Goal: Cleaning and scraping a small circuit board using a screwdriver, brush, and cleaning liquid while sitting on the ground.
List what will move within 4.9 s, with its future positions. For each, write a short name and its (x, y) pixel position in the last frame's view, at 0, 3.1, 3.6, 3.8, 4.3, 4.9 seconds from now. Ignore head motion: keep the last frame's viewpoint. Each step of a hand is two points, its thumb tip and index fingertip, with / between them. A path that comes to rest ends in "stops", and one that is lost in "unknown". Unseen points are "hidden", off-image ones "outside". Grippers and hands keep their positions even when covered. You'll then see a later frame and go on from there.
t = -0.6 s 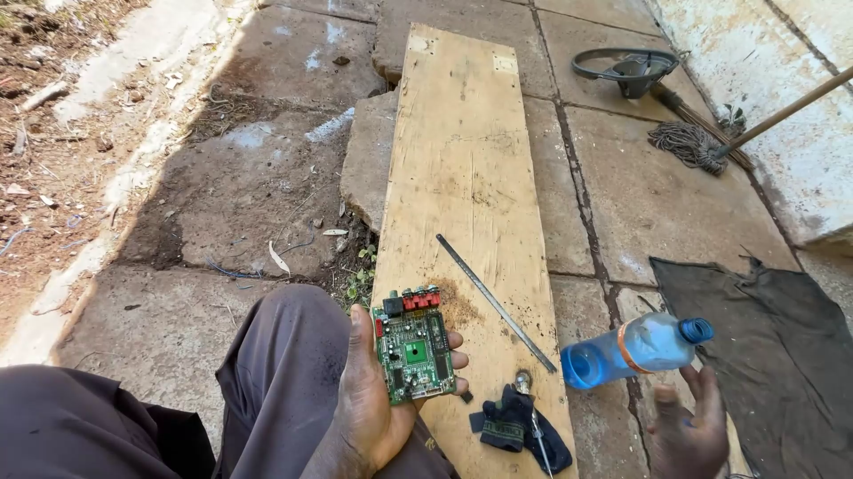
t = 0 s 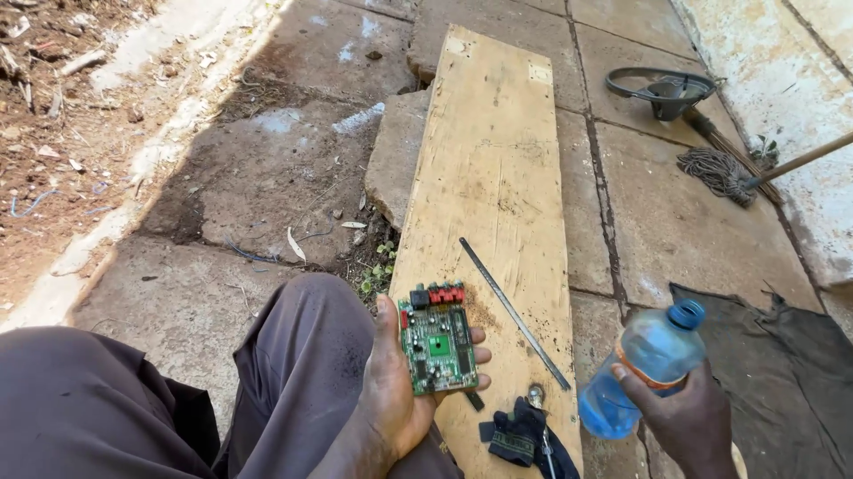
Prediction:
green circuit board: (437, 342) (427, 325) (427, 325) (428, 325) (427, 324) (435, 331)
blue plastic bottle with orange label: (642, 366) hidden hidden hidden (500, 395) (498, 387)
left hand: (376, 304)/(453, 297) (373, 289)/(439, 293) (376, 286)/(439, 292) (376, 286)/(440, 293) (378, 285)/(438, 293) (385, 285)/(448, 300)

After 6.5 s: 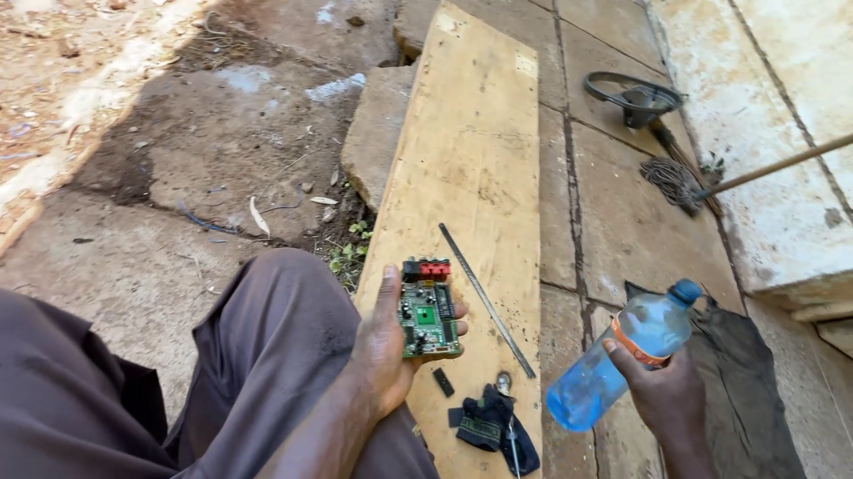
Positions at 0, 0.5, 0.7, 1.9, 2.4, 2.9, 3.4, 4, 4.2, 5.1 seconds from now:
green circuit board: (428, 311) (433, 312) (434, 313) (441, 321) stops
blue plastic bottle with orange label: (626, 353) (645, 363) stops
screwdriver with wrapped handle: (509, 415) (509, 415) (509, 415) (535, 316) (529, 316) (539, 331) (534, 327) (529, 330) (528, 330) (526, 318)
left hand: (386, 269)/(442, 278) (394, 268)/(444, 277) (392, 269)/(445, 278) (409, 275)/(456, 293) stops
right hand: (611, 352)/(640, 354) (602, 378)/(644, 372) (584, 396)/(596, 400) (568, 324)/(565, 302) (519, 325)/(518, 314) (526, 337)/(515, 332) (518, 337)/(508, 324) (514, 337)/(505, 323) (515, 335)/(504, 323) (516, 321)/(503, 325)

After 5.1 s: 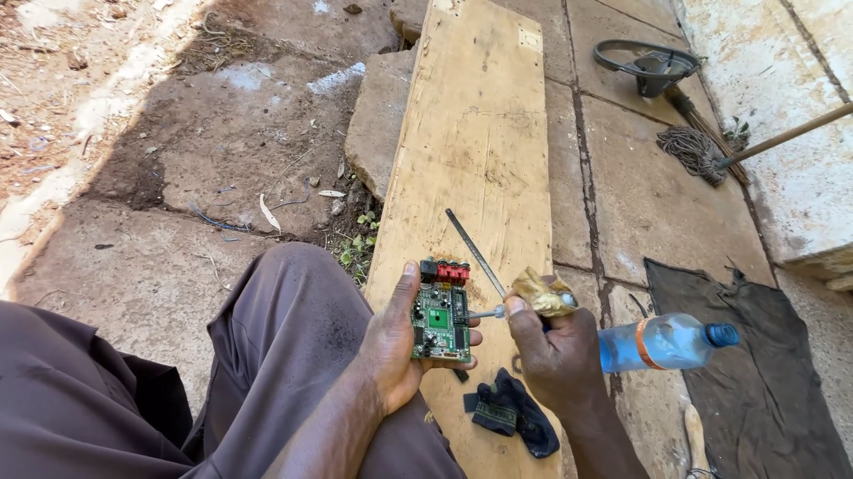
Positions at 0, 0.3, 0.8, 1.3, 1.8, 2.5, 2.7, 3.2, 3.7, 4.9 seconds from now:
green circuit board: (441, 314) (444, 314) (440, 310) (440, 309) (439, 311) (449, 316) (448, 312) (417, 338) stops
screwdriver with wrapped handle: (522, 305) (542, 308) (547, 330) (542, 333) (531, 341) (532, 388) (539, 367) (499, 378) (506, 360) (569, 353)
black sock rag: (513, 411) (513, 411) (513, 411) (513, 411) (513, 411) (515, 404) (525, 397) (494, 390) (489, 377) (530, 385)
left hand: (408, 267)/(458, 283) (404, 265)/(458, 282) (399, 264)/(455, 276) (397, 263)/(455, 274) (401, 264)/(456, 274) (425, 286)/(447, 300) (426, 286)/(439, 302) (413, 316)/(397, 333) (403, 309)/(393, 297) (489, 396)/(490, 395)
right hand: (517, 309)/(505, 313) (534, 301)/(527, 313) (525, 329)/(518, 317) (521, 340)/(513, 325) (535, 318)/(530, 352) (520, 394)/(523, 398) (526, 371)/(538, 382) (495, 402)/(503, 392) (490, 372)/(495, 374) (550, 359)/(553, 366)

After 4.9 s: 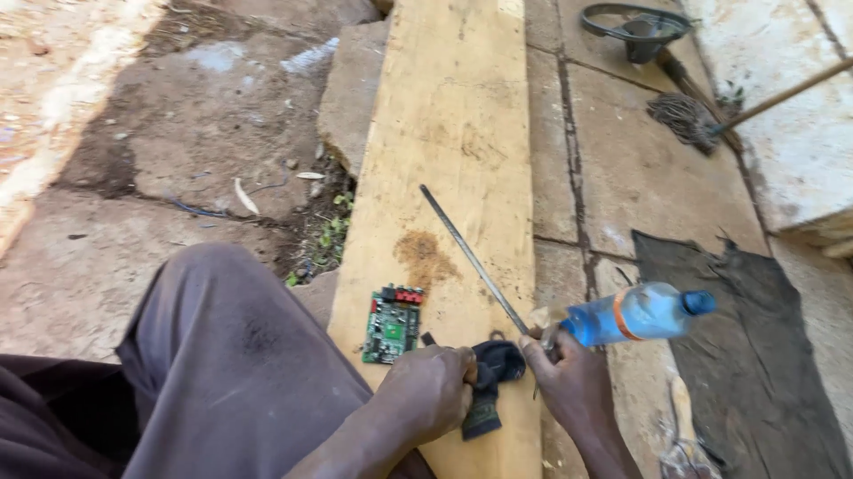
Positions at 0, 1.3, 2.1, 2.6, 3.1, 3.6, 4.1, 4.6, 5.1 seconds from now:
green circuit board: (392, 327) (412, 315) (415, 314) (415, 317) (415, 316) (413, 310) (417, 312) (417, 316) (418, 322)
screwdriver with wrapped handle: (546, 341) (452, 362) (457, 352) (454, 349) (454, 369) (459, 346) (462, 321) (460, 345) (476, 356)
black sock rag: (490, 378) (415, 350) (417, 349) (416, 338) (416, 350) (417, 344) (423, 347) (420, 349) (424, 359)
left hand: (460, 389)/(462, 387) (396, 304)/(402, 295) stops
right hand: (526, 348)/(531, 354) (435, 361)/(434, 345) (435, 356)/(432, 341) (439, 353)/(436, 331) (436, 369)/(434, 351) (441, 354)/(438, 337) (445, 332)/(442, 336) (441, 353)/(437, 344) (450, 363)/(446, 353)

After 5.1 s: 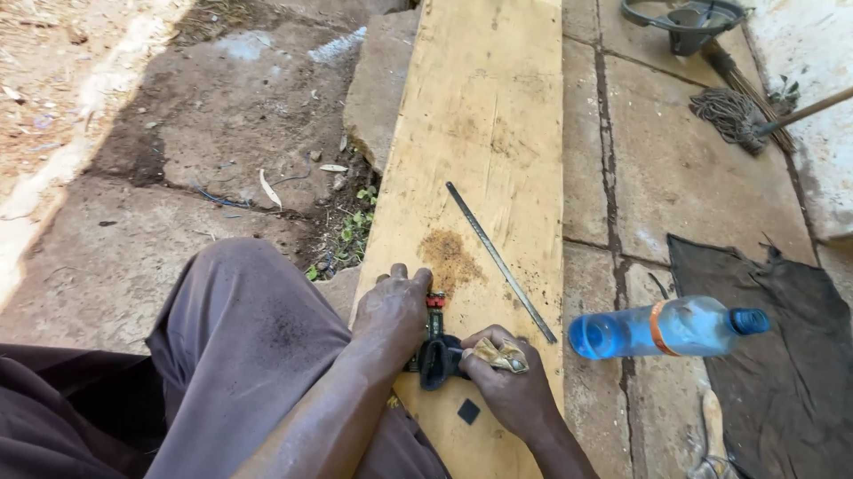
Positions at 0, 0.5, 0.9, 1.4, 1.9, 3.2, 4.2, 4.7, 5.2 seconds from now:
green circuit board: (433, 318) (427, 326) (424, 332) (421, 333) (425, 329) (423, 328) (423, 271) (401, 279) (403, 283)
screwdriver with wrapped handle: (493, 355) (477, 368) (513, 356) (475, 380) (487, 336) (473, 298) (511, 340) (511, 334) (517, 304)
black sock rag: (440, 361) (444, 349) (472, 347) (467, 354) (445, 375) (442, 371) (451, 371) (448, 373) (449, 377)
left hand: (411, 297)/(419, 286) (403, 308)/(421, 282) (397, 311)/(419, 278) (399, 304)/(415, 282) (405, 302)/(417, 282) (406, 295)/(417, 282) (409, 254)/(411, 235) (391, 238)/(413, 219) (384, 232)/(419, 222)
right hand: (466, 362)/(462, 352) (435, 362)/(461, 330) (481, 352)/(482, 335) (447, 378)/(450, 355) (460, 330)/(452, 332) (452, 307)/(443, 315) (486, 338)/(478, 352) (479, 339)/(476, 352) (490, 311)/(506, 345)

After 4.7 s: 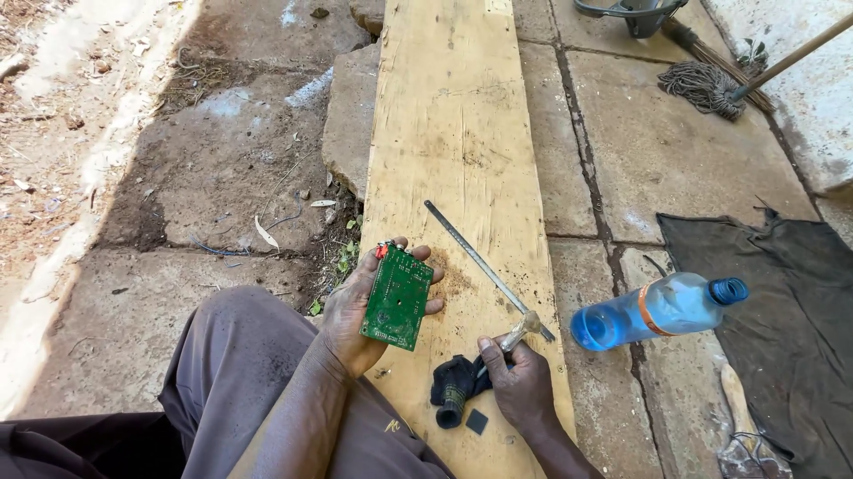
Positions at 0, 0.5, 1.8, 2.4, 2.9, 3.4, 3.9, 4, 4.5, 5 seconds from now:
green circuit board: (396, 298) (398, 301) (389, 306) (394, 301) (389, 303) (378, 299) (390, 294) (388, 292) (374, 315) (386, 304)
screwdriver with wrapped handle: (513, 337) (514, 307) (486, 316) (486, 316) (486, 316) (486, 316) (486, 316) hidden hidden hidden
paintbrush with wooden handle: (742, 427) (742, 427) (742, 427) (742, 414) (656, 400) (451, 367) (410, 407) (414, 348) (416, 328) (442, 297)
left hand: (379, 260)/(400, 240) (373, 256)/(405, 241) (368, 266)/(394, 250) (365, 257)/(399, 240) (348, 258)/(383, 234) (332, 258)/(377, 234) (331, 265)/(384, 239) (337, 265)/(392, 240) (346, 263)/(397, 243) (336, 264)/(386, 239)
right hand: (485, 346)/(485, 359) (493, 317)/(514, 348) (707, 407)/(726, 412) (720, 469)/(729, 456) unknown

